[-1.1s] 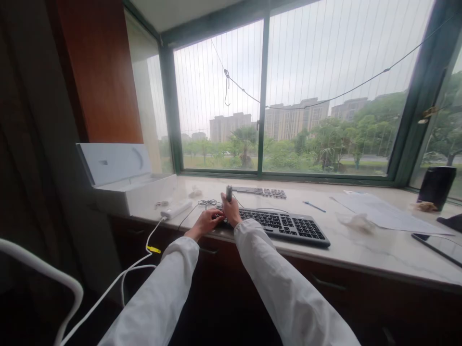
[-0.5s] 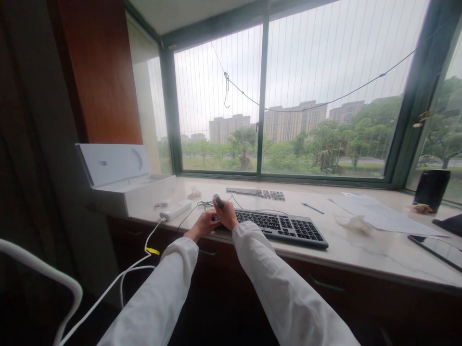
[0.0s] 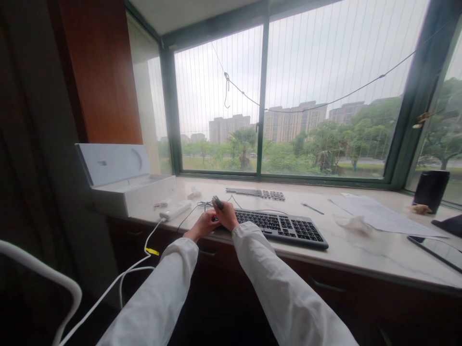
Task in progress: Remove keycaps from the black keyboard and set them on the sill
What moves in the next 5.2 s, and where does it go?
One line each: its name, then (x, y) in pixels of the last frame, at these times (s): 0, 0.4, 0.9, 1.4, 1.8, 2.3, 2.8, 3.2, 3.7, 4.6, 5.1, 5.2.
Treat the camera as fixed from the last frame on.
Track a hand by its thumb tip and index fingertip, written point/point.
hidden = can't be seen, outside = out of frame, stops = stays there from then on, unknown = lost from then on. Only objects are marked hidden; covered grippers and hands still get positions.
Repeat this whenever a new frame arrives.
dark grey handheld prying tool: (218, 203) (221, 200) (219, 204) (218, 204) (215, 203) (226, 204) (222, 208) (240, 204) (295, 201) stops
left hand: (224, 222)/(223, 222) (225, 222)/(225, 221) (223, 222)/(223, 222) (223, 222)/(222, 222) (221, 222)/(221, 221) (224, 221)/(225, 221) (221, 222)/(222, 223) (220, 215)/(220, 214) (220, 214)/(221, 210) (217, 211)/(215, 207) stops
right hand: (214, 203)/(216, 212) (215, 200)/(218, 211) (214, 204)/(217, 213) (213, 204)/(217, 214) (212, 203)/(214, 213) (220, 201)/(222, 212) (215, 205)/(219, 217) (233, 199)/(234, 209) (289, 198)/(290, 202) (291, 199)/(292, 206) stops

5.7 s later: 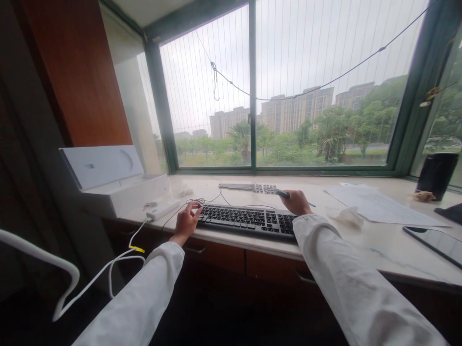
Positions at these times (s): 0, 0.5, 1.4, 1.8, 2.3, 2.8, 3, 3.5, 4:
left hand: (202, 207)/(200, 205) (201, 208)/(200, 204) (224, 187)/(223, 187) (226, 187)/(226, 187) (227, 188)/(227, 188) (226, 188)/(227, 186) (225, 187)/(227, 185) (234, 177)/(235, 176) (222, 199)/(222, 202)

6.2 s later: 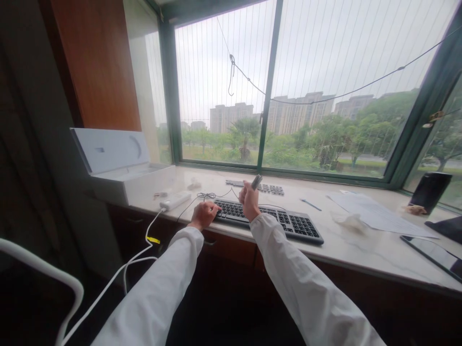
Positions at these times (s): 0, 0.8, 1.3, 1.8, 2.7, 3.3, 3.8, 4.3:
dark grey handheld prying tool: (256, 184) (239, 190) (235, 190) (231, 190) (236, 191) (241, 193) (237, 190) (230, 190)
right hand: (243, 181)/(249, 192) (231, 189)/(232, 195) unknown

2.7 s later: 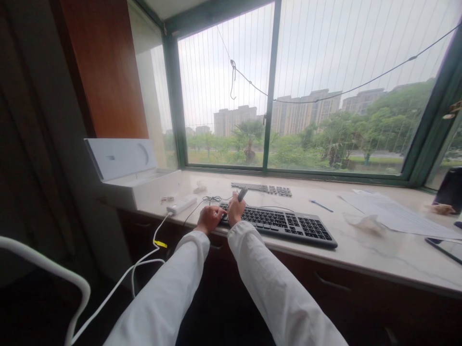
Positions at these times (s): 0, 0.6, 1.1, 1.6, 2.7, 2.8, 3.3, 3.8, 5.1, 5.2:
dark grey handheld prying tool: (242, 194) (247, 196) (242, 193) (235, 194) (231, 193) (232, 192) (235, 193) stops

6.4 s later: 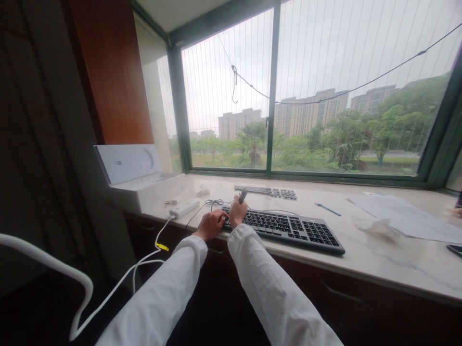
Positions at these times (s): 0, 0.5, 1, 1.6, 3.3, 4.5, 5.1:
dark grey handheld prying tool: (242, 196) (244, 197) (246, 197) (245, 196) (237, 194) (240, 198) (295, 192)
right hand: (237, 196)/(234, 203) (239, 197)/(236, 202) (239, 196)/(237, 202) (240, 196)/(236, 203) (227, 195)/(231, 203) (231, 192)/(232, 204) (289, 193)/(292, 197)

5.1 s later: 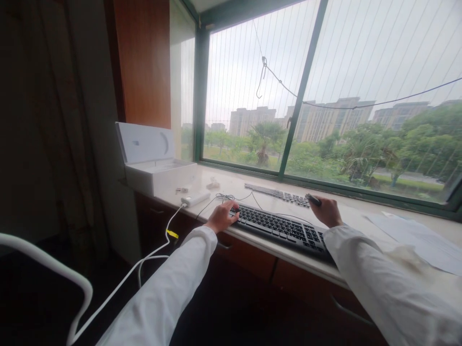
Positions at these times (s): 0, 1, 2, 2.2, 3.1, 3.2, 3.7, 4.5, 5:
dark grey handheld prying tool: (314, 200) (318, 209) (321, 211) (321, 210) (322, 210) (322, 210) (331, 206) (266, 193) (256, 192)
small black keycap: (233, 212) (224, 196) hidden hidden (246, 187) (246, 187) (246, 187) (246, 187) hidden
left hand: (237, 213)/(239, 210) (238, 195)/(235, 192) (250, 188)/(249, 189) (250, 188)/(248, 189) (251, 183)/(249, 184) (251, 182)/(249, 182) (245, 185)/(245, 188) (228, 212)/(236, 213) (228, 212)/(235, 214)
right hand: (308, 200)/(310, 205) (318, 209)/(317, 212) (320, 209)/(321, 215) (319, 209)/(321, 216) (320, 210)/(320, 213) (320, 210)/(320, 212) (326, 206)/(328, 212) (255, 189)/(258, 199) (248, 189)/(246, 198)

